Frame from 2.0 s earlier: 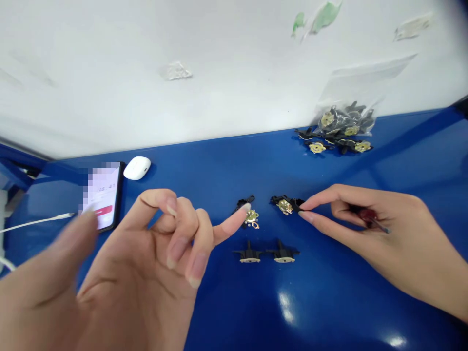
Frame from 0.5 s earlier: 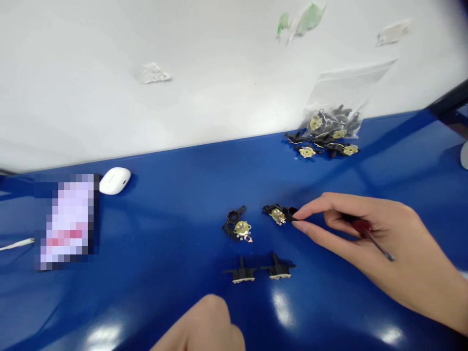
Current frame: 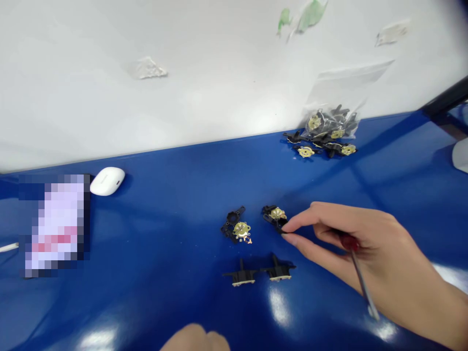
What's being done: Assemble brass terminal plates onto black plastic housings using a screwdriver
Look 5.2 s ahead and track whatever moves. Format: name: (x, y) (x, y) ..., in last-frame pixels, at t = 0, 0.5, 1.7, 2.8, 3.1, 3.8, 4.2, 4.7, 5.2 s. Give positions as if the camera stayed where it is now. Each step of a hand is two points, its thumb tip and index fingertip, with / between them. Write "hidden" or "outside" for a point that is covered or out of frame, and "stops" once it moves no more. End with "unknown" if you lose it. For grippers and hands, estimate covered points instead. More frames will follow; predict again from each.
screwdriver with red and purple handle: (352, 247) (325, 286) (312, 188) stops
black ring-shaped plastic housing: (280, 224) (260, 242) (222, 253) (222, 253) (221, 249) (225, 250) (224, 249) (225, 260) (221, 256)
small black plastic insert with stem: (267, 211) (267, 211) (267, 211) hidden hidden hidden hidden (334, 189) (372, 181)
right hand: (291, 234)/(290, 239) (284, 249)/(265, 255) (305, 189)/(310, 197) (265, 210)/(270, 211) (295, 184)/(286, 185) (278, 216)/(276, 220) (280, 216)/(276, 225) (298, 185)/(304, 198) (322, 199)/(328, 194)

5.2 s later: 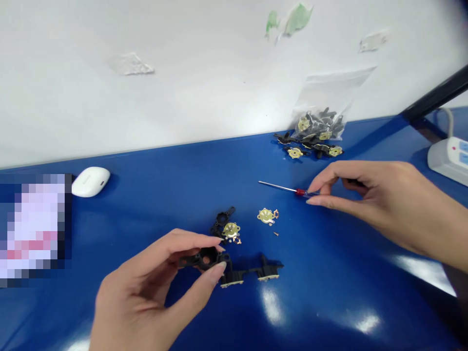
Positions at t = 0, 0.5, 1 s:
right hand: (308, 200)/(314, 194) (313, 206)/(312, 211) (284, 216)/(281, 221)

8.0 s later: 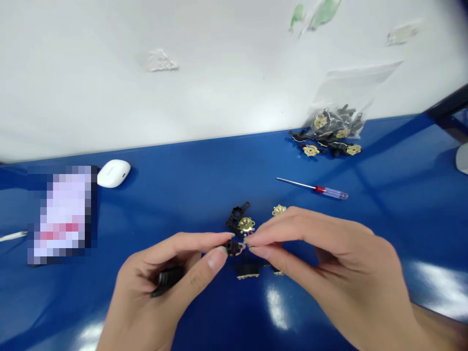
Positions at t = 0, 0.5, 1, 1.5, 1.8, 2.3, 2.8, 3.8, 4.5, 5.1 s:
black ring-shaped plastic housing: (168, 280) (177, 284) (180, 287) (184, 286) (186, 285) (189, 282) (185, 270) (188, 265) (190, 271) (190, 271)
small black plastic insert with stem: (233, 248) (237, 244) (240, 246) (243, 250) (245, 252) (250, 263) (242, 259) (240, 254) (245, 259) (246, 262)
small copper contact: (241, 247) (248, 250) (251, 251) (254, 251) hidden hidden hidden hidden hidden hidden
left hand: (223, 247)/(218, 238) (230, 249)/(225, 234) (233, 248)/(231, 247) unknown
right hand: (255, 245)/(250, 254) (254, 248)/(258, 252) (257, 249)/(262, 252) (267, 251)/(264, 253) (261, 250)/(258, 246) (252, 271)/(254, 273) (300, 201)/(300, 203) (298, 210)/(296, 216) (267, 266)/(266, 283) (273, 265)/(261, 281)

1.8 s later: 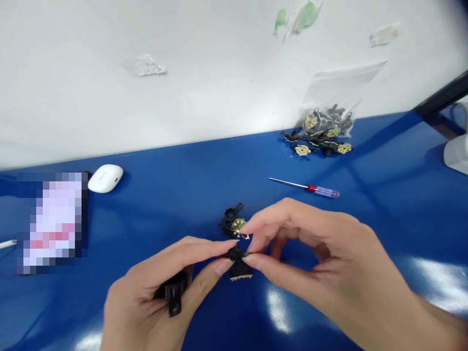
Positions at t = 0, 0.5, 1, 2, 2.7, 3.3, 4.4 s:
black ring-shaped plastic housing: (174, 290) (177, 287) (173, 275) (176, 269) (179, 275) stops
small black plastic insert with stem: (235, 254) (238, 265) (231, 262) (230, 257) (235, 262) (235, 265) (236, 269)
left hand: (227, 255)/(228, 254) (235, 265)/(240, 268) (237, 264)/(230, 255) (233, 251)/(223, 249) (240, 260)/(234, 256) (240, 260)/(231, 259) (239, 260)/(228, 267)
right hand: (249, 252)/(244, 248) (238, 273)/(239, 275) (286, 202)/(286, 204) (288, 211)/(287, 217) (254, 268)/(251, 284) (259, 267)/(245, 283) (236, 286)/(231, 267)

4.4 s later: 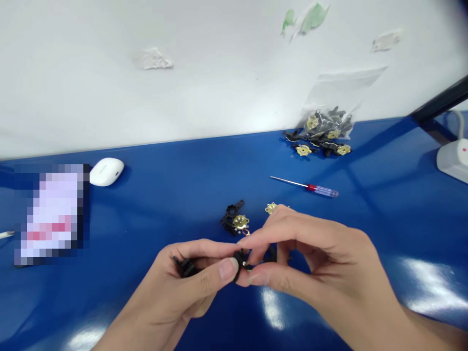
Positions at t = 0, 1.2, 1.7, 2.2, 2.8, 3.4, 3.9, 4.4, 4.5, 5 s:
black ring-shaped plastic housing: (186, 267) (189, 285) (186, 289) hidden hidden hidden hidden (202, 266) (199, 265) (198, 271)
small black plastic insert with stem: (241, 260) (246, 302) (308, 261) (350, 234) (366, 236) (353, 234) (344, 247) (306, 276) (300, 279) (291, 286)
tiny brass contact: hidden hidden hidden hidden hidden hidden (309, 240) (285, 261) (283, 259) (276, 264)
left hand: (245, 252)/(232, 260) (258, 318)/(253, 301) (262, 326)/(257, 286) (229, 200)/(248, 210) (271, 202)/(277, 213) (264, 208)/(272, 214) (300, 229)/(297, 244) (280, 257)/(277, 272) (281, 260)/(275, 274) (273, 263)/(272, 277)
right hand: (241, 277)/(238, 257) (274, 289)/(248, 313) unknown

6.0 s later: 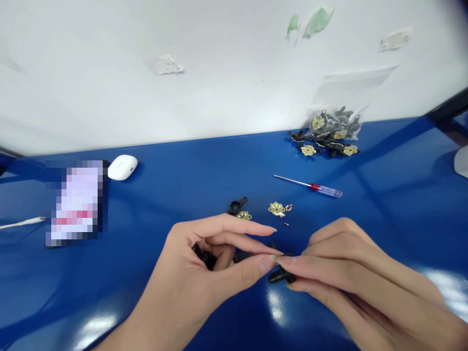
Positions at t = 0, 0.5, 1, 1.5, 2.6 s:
black ring-shaped plastic housing: (205, 257) (209, 260) (209, 262) (211, 264) (215, 268)
small black plastic insert with stem: (282, 276) (282, 270) (283, 269) (281, 271) (275, 260)
left hand: (280, 259)/(277, 242) (278, 257)/(275, 250) (280, 255)/(278, 251) (279, 252)/(286, 253) (273, 249)/(289, 255)
right hand: (295, 281)/(282, 268) (296, 274)/(283, 266) (305, 265)/(298, 267) (306, 294)/(290, 271) (311, 275)/(281, 267)

